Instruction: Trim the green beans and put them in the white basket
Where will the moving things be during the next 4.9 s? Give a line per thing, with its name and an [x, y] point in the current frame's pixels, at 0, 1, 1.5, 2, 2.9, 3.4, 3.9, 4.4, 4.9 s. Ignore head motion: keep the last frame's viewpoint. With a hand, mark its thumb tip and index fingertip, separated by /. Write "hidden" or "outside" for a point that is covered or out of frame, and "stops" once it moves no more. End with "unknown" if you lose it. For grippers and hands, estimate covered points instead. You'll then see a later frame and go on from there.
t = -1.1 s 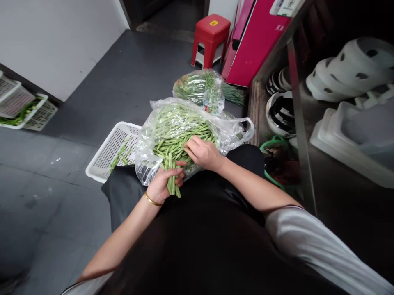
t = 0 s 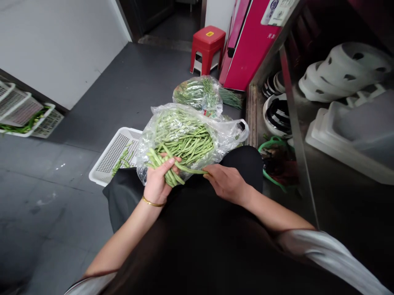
bunch of green bean pieces: [165, 167] [168, 178] [164, 168] [169, 176] [164, 178] [112, 180] hidden hidden hidden
green bean: [183, 168] [185, 165] [201, 159] [188, 157] [178, 184] hidden hidden hidden hidden
green bean: hidden hidden hidden hidden hidden hidden hidden [186, 164] [174, 168]
left hand: [177, 159]/[173, 158] [180, 176]/[180, 165] [172, 161]/[166, 160] [178, 167]/[174, 163] [182, 175]/[175, 169] [117, 174]/[122, 163] [108, 146]/[102, 140] [183, 159]/[191, 163] [177, 166]/[181, 170]
right hand: [205, 178]/[203, 176] [191, 144]/[196, 146] [196, 164]/[198, 161] [180, 171]/[187, 170] [181, 171]/[188, 171] [187, 152]/[194, 162] [184, 153]/[185, 151] [194, 163]/[195, 164] [190, 179]/[186, 172]

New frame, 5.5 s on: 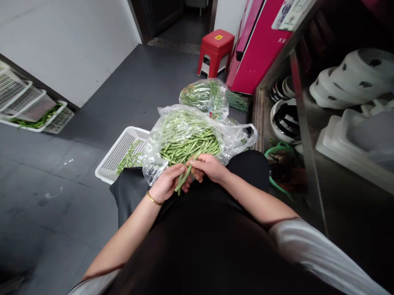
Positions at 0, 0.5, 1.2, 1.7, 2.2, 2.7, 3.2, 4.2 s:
bunch of green bean pieces: hidden [178, 178] [177, 181] [175, 186] [176, 186] [177, 179] [183, 178] [182, 179]
green bean: hidden hidden hidden [192, 166] [188, 163] [199, 158] [193, 158] hidden
left hand: [188, 169]/[190, 173] [186, 167]/[183, 171] [187, 187]/[186, 185] [187, 171]/[187, 176] [187, 176]/[183, 184] [186, 170]/[183, 176] [196, 180]/[193, 178] [191, 185]/[187, 182]
right hand: [189, 161]/[189, 165] [183, 189]/[183, 186] [195, 172]/[194, 173] [186, 190]/[181, 183] [198, 186]/[200, 188] [190, 166]/[197, 168] [184, 168]/[191, 170] [193, 180]/[197, 182]

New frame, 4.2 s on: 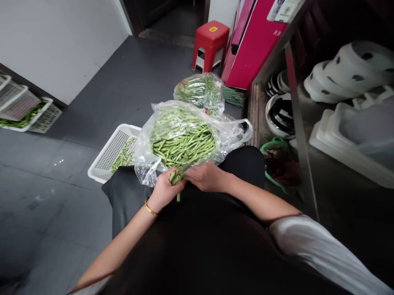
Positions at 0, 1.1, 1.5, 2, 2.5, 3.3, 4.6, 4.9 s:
bunch of green bean pieces: [177, 178] [167, 176] [173, 172] [167, 170] [170, 162] [164, 170] [166, 175] [173, 178]
long green bean: hidden hidden [188, 159] [191, 127] [191, 128] [148, 126] [180, 175] [183, 182]
left hand: [186, 183]/[182, 181] [180, 171]/[181, 170] [187, 161]/[188, 165] [178, 160]/[178, 157] [187, 162]/[182, 157] [180, 164]/[177, 158] [185, 174]/[179, 168] [183, 172]/[179, 169]
right hand: [188, 179]/[192, 180] [185, 149]/[186, 148] [194, 181]/[194, 181] [202, 152]/[204, 151] [186, 145]/[195, 147] [192, 149]/[194, 158] [182, 165]/[189, 178] [179, 172]/[186, 172]

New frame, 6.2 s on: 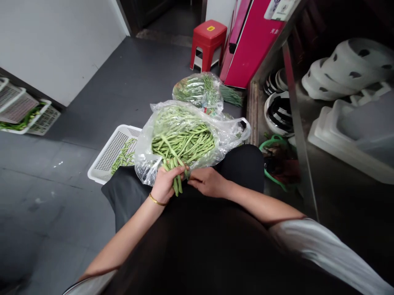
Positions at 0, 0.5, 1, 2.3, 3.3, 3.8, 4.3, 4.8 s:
bunch of green bean pieces: [175, 176] [171, 181] [173, 174] [165, 176] [176, 181] [166, 173] [174, 180] [93, 141]
green bean: [174, 154] [184, 168] hidden hidden hidden hidden hidden hidden
left hand: [185, 168]/[183, 166] [185, 178]/[186, 175] [184, 172]/[178, 167] [176, 171]/[177, 165] [188, 178]/[188, 174] [178, 166]/[175, 163] [188, 187]/[186, 181] [114, 138]/[104, 138]
right hand: [189, 184]/[192, 187] [183, 164]/[189, 167] [182, 186]/[188, 183] [179, 157]/[181, 158] [185, 164]/[186, 166] [175, 183]/[183, 187] [191, 184]/[195, 187] [197, 140]/[200, 144]

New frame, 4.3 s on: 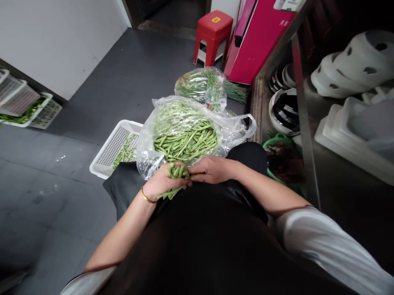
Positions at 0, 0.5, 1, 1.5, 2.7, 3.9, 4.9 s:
bunch of green bean pieces: [176, 176] [94, 135] hidden hidden hidden hidden hidden
bunch of green bean pieces: hidden hidden hidden hidden [179, 166] [167, 174] [168, 167]
left hand: [190, 184]/[189, 178] [115, 133]/[105, 132] [182, 166]/[188, 166] [186, 160]/[189, 155] [186, 164]/[182, 167] [169, 156]/[178, 161] [178, 157]/[178, 159]
right hand: [194, 181]/[197, 184] [201, 136]/[203, 140] [194, 145]/[193, 146] [196, 170]/[198, 173] [184, 181]/[189, 172] [191, 156]/[189, 153] [196, 170]/[201, 174]

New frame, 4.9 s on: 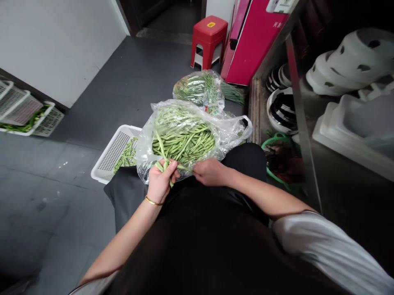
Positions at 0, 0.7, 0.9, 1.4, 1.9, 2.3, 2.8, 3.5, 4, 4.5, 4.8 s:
bunch of green bean pieces: [165, 170] [172, 173] [169, 176] [174, 173] [173, 172] [173, 170] [167, 173] [171, 176] [171, 180] [175, 179] [180, 188]
left hand: [175, 161]/[175, 163] [181, 165]/[178, 172] [176, 161]/[176, 170] [183, 167]/[178, 170] [186, 176]/[181, 176] [187, 174]/[181, 174] [168, 167]/[170, 169] [182, 171]/[181, 170] [180, 172]/[177, 169] [186, 179]/[181, 174] [191, 197]/[186, 190]
right hand: [194, 173]/[198, 177] [181, 164]/[185, 164] [184, 158]/[185, 166] [180, 181]/[180, 178] [182, 177]/[188, 170] [188, 160]/[189, 173] [195, 146]/[196, 146] [191, 173]/[190, 168] [189, 159]/[194, 161] [187, 172]/[191, 171] [190, 192]/[194, 195]

